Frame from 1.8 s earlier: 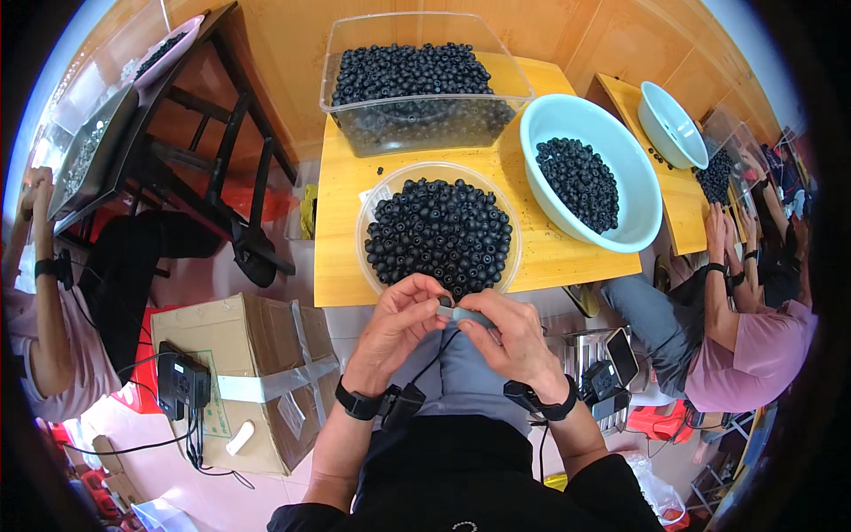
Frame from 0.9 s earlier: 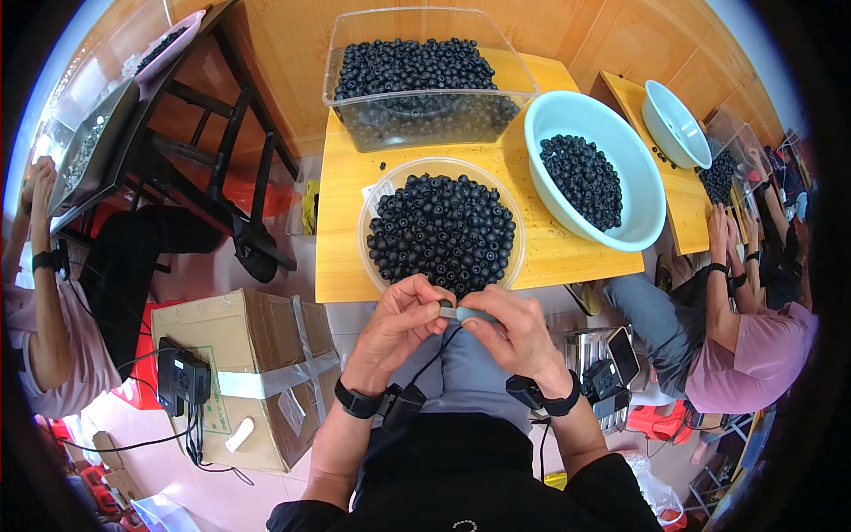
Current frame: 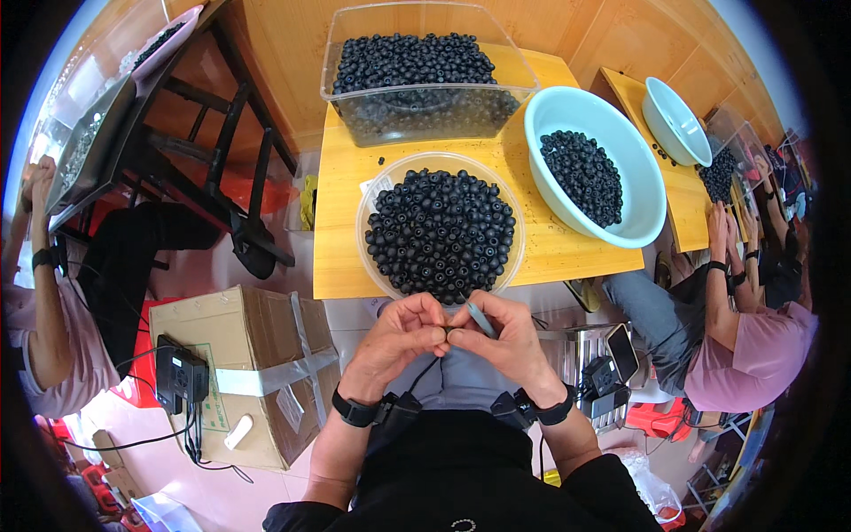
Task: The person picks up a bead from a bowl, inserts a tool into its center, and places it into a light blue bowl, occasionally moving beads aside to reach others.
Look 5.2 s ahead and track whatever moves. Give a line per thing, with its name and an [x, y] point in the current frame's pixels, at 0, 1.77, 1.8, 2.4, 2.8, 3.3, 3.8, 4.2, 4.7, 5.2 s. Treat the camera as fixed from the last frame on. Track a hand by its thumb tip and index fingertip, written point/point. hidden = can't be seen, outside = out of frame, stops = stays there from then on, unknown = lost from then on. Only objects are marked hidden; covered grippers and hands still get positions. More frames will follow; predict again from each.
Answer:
small knife with light blue handle: [479, 317] [513, 295] [510, 295] [461, 306] [464, 313] [491, 282] [462, 313] [463, 316] [462, 301] [472, 334]
black bead: hidden [429, 265] [431, 266] [444, 291] [447, 302] [437, 298] [442, 301] [443, 304] [439, 325] [451, 334]
left hand: [440, 332]/[436, 321] [420, 265]/[423, 252] [422, 268]/[425, 253] [429, 292]/[437, 275] [433, 301]/[437, 289] [424, 299]/[427, 287] [427, 301]/[432, 289] [428, 302]/[431, 289] [426, 316]/[429, 306] [444, 333]/[444, 313]
right hand: [450, 335]/[456, 329] [499, 293]/[501, 283] [495, 293]/[497, 283] [460, 316]/[460, 300] [466, 322]/[467, 306] [491, 290]/[491, 277] [467, 322]/[465, 305] [463, 326]/[465, 309] [468, 306]/[467, 293] [454, 347]/[455, 321]

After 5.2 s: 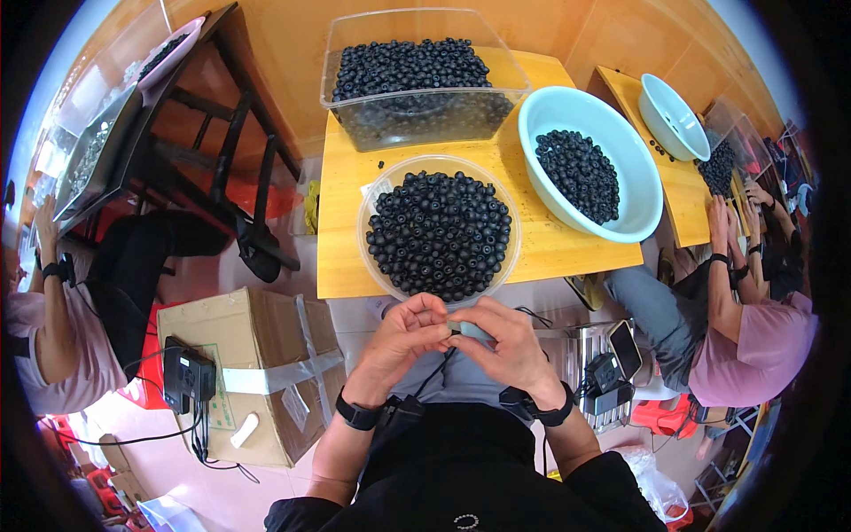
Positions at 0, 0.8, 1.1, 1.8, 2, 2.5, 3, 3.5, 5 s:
small knife with light blue handle: [469, 330] [532, 297] [512, 308] [460, 318] [460, 317] [461, 314] [508, 279] [459, 324] [519, 283]
black bead: hidden hidden [433, 283] [442, 303] [443, 303] [442, 305] [436, 325] [443, 313] hidden
left hand: [442, 329]/[442, 310] [415, 269]/[413, 255] [429, 292]/[430, 275] [426, 305]/[437, 289] [428, 305]/[435, 292] [429, 307]/[434, 298] [422, 327]/[427, 316] [428, 314]/[433, 300] [436, 292]/[435, 281]
right hand: [452, 342]/[452, 317] [517, 295]/[527, 268] [498, 311]/[503, 287] [457, 326]/[460, 313] [458, 325]/[461, 312] [461, 322]/[463, 308] [509, 286]/[507, 276] [462, 334]/[463, 320] [505, 284]/[509, 266]

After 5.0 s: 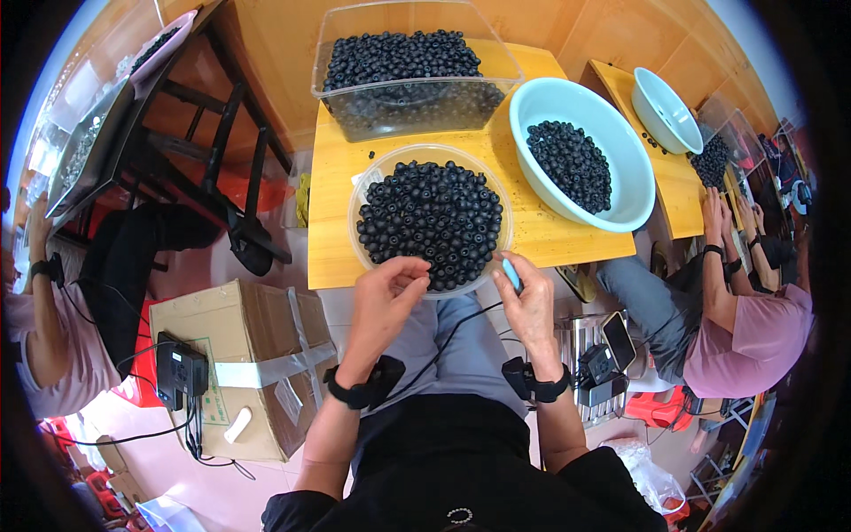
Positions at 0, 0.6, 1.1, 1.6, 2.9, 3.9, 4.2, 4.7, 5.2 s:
small knife with light blue handle: [511, 273] [490, 274] [493, 276] [458, 303] [501, 260] [481, 313] [473, 304] [515, 269] [493, 281]
black bead: hidden hidden [434, 266] [438, 283] [435, 325] [446, 320] hidden hidden hidden
left hand: [427, 282]/[426, 271] [438, 279]/[442, 270] [424, 263]/[430, 250] [426, 282]/[434, 266] [421, 322]/[424, 311] [437, 321]/[438, 303] [435, 316]/[437, 292] [415, 272]/[413, 257] [430, 276]/[430, 259]
right hand: [496, 273]/[501, 256] [478, 273]/[481, 262] [479, 276]/[483, 261] [456, 311]/[456, 296] [496, 267]/[496, 262] [467, 317]/[472, 297] [468, 315]/[470, 288] [503, 270]/[505, 250] [482, 285]/[484, 266]

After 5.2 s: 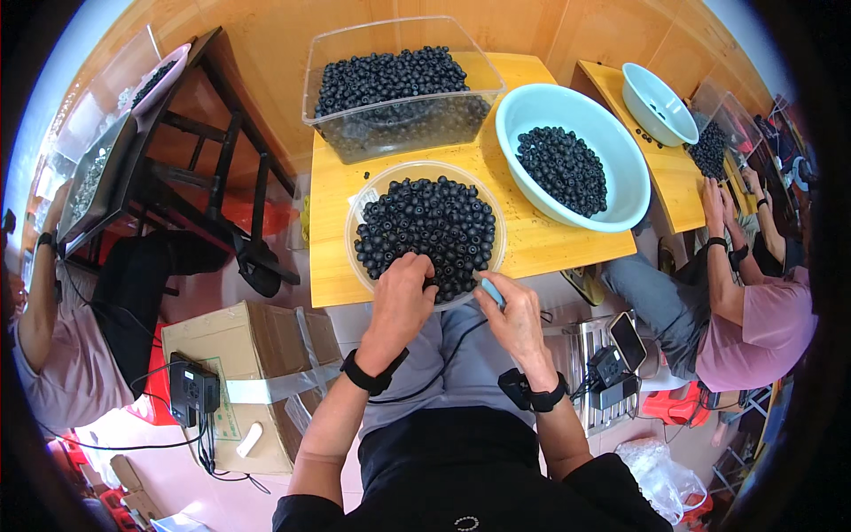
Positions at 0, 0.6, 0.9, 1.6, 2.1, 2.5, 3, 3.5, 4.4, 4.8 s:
small knife with light blue handle: [491, 290] [500, 295] [478, 298] [464, 313] [460, 313] [485, 280] [464, 325] [476, 308] [535, 288] [508, 305]
black bead: hidden [433, 289] [435, 294] [443, 298] [443, 302] [445, 336] [444, 311] [447, 321] hidden hidden
left hand: [429, 288]/[428, 272] [428, 295]/[428, 275] [424, 293]/[434, 277] [431, 300]/[437, 285] [429, 302]/[435, 290] [431, 327]/[436, 315] [430, 312]/[436, 299] [435, 321]/[440, 307] [479, 507]/[509, 501] [509, 499]/[532, 495]
right hand: [480, 294]/[481, 276] [483, 297]/[485, 282] [477, 305]/[474, 293] [456, 323]/[460, 308] [457, 322]/[459, 307] [480, 294]/[483, 283] [464, 333]/[463, 318] [470, 320]/[471, 301] [517, 286]/[527, 249] [492, 301]/[496, 273]

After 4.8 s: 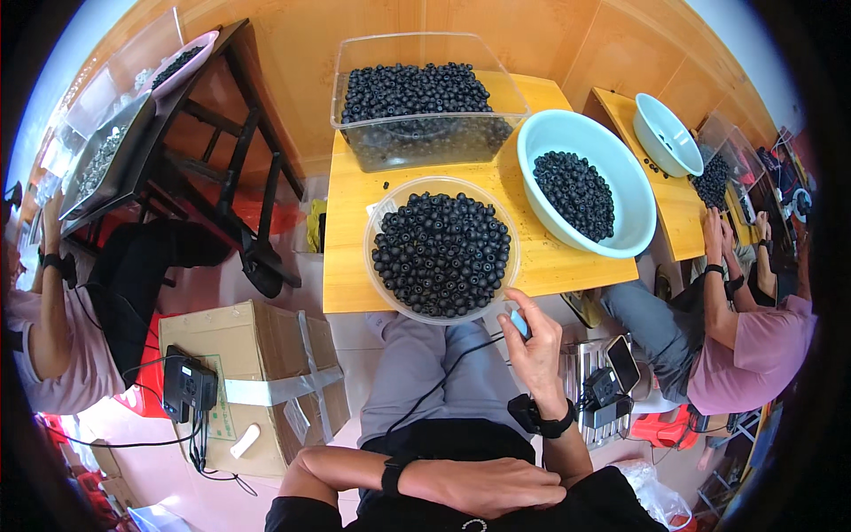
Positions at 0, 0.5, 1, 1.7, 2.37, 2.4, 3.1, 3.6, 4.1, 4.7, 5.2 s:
small knife with light blue handle: [519, 322] [514, 320] [516, 317] [512, 329] [480, 317] [476, 315] [467, 323] [468, 322] [504, 281] [468, 324] [493, 320]
black bead: hidden hidden hidden hidden [444, 293] [444, 294] [452, 310] [454, 312] [445, 326] [451, 311] [455, 325]
left hand: [511, 509]/[535, 505] [502, 504]/[540, 502] [503, 472]/[522, 468] [422, 280]/[425, 268] [431, 292]/[441, 276] [433, 296]/[443, 279] [438, 309]/[448, 295] [439, 311]/[447, 299] [431, 325]/[440, 314] [436, 311]/[442, 300] [442, 324]/[446, 310]
right hand: [503, 318]/[509, 291] [498, 318]/[503, 292] [505, 317]/[506, 288] [501, 327]/[501, 309] [479, 324]/[479, 306] [476, 325]/[476, 307] [463, 332]/[466, 318] [468, 332]/[471, 317] [499, 291]/[500, 283] [466, 333]/[469, 320] [474, 325]/[480, 305]

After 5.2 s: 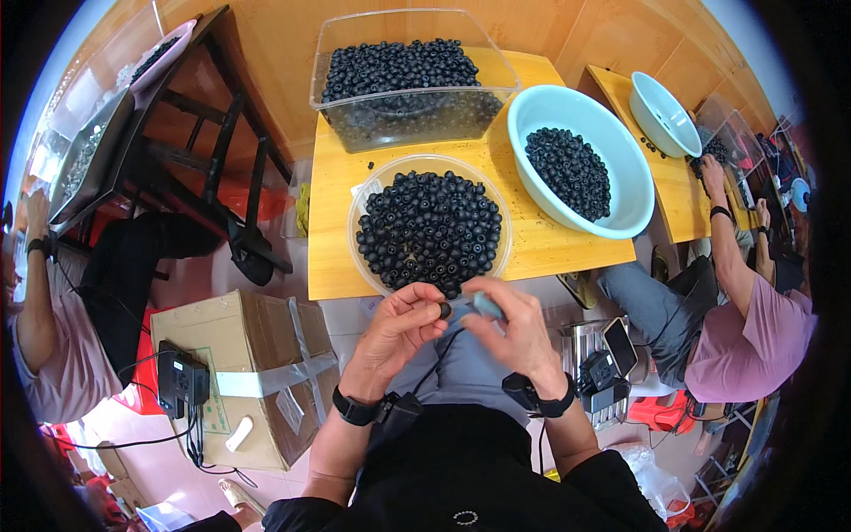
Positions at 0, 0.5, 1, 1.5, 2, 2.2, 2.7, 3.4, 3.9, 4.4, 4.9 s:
small knife with light blue handle: [484, 305] [582, 201] [508, 282] [494, 284] [491, 287] [493, 286] [494, 290] [466, 305] [463, 304] [493, 256] [465, 311]
black bead: hidden hidden hidden hidden hidden hidden [440, 275] [447, 288] [448, 292] [454, 333] [447, 299]
left hand: [431, 309]/[435, 295] [410, 291]/[412, 276] [430, 279]/[431, 264] [440, 279]/[435, 266] [441, 277]/[443, 263] [442, 276]/[445, 264] [431, 273]/[437, 258] [432, 280]/[445, 274] [434, 292]/[440, 278] [442, 331]/[448, 317] [432, 299]/[436, 286]
right hand: [465, 310]/[470, 288] [562, 200]/[579, 165] [489, 281]/[493, 258] [476, 284]/[483, 263] [474, 285]/[480, 265] [476, 283]/[482, 265] [476, 286]/[480, 272] [465, 313]/[467, 298] [462, 313]/[465, 297] [493, 265]/[495, 258] [467, 323]/[468, 307]

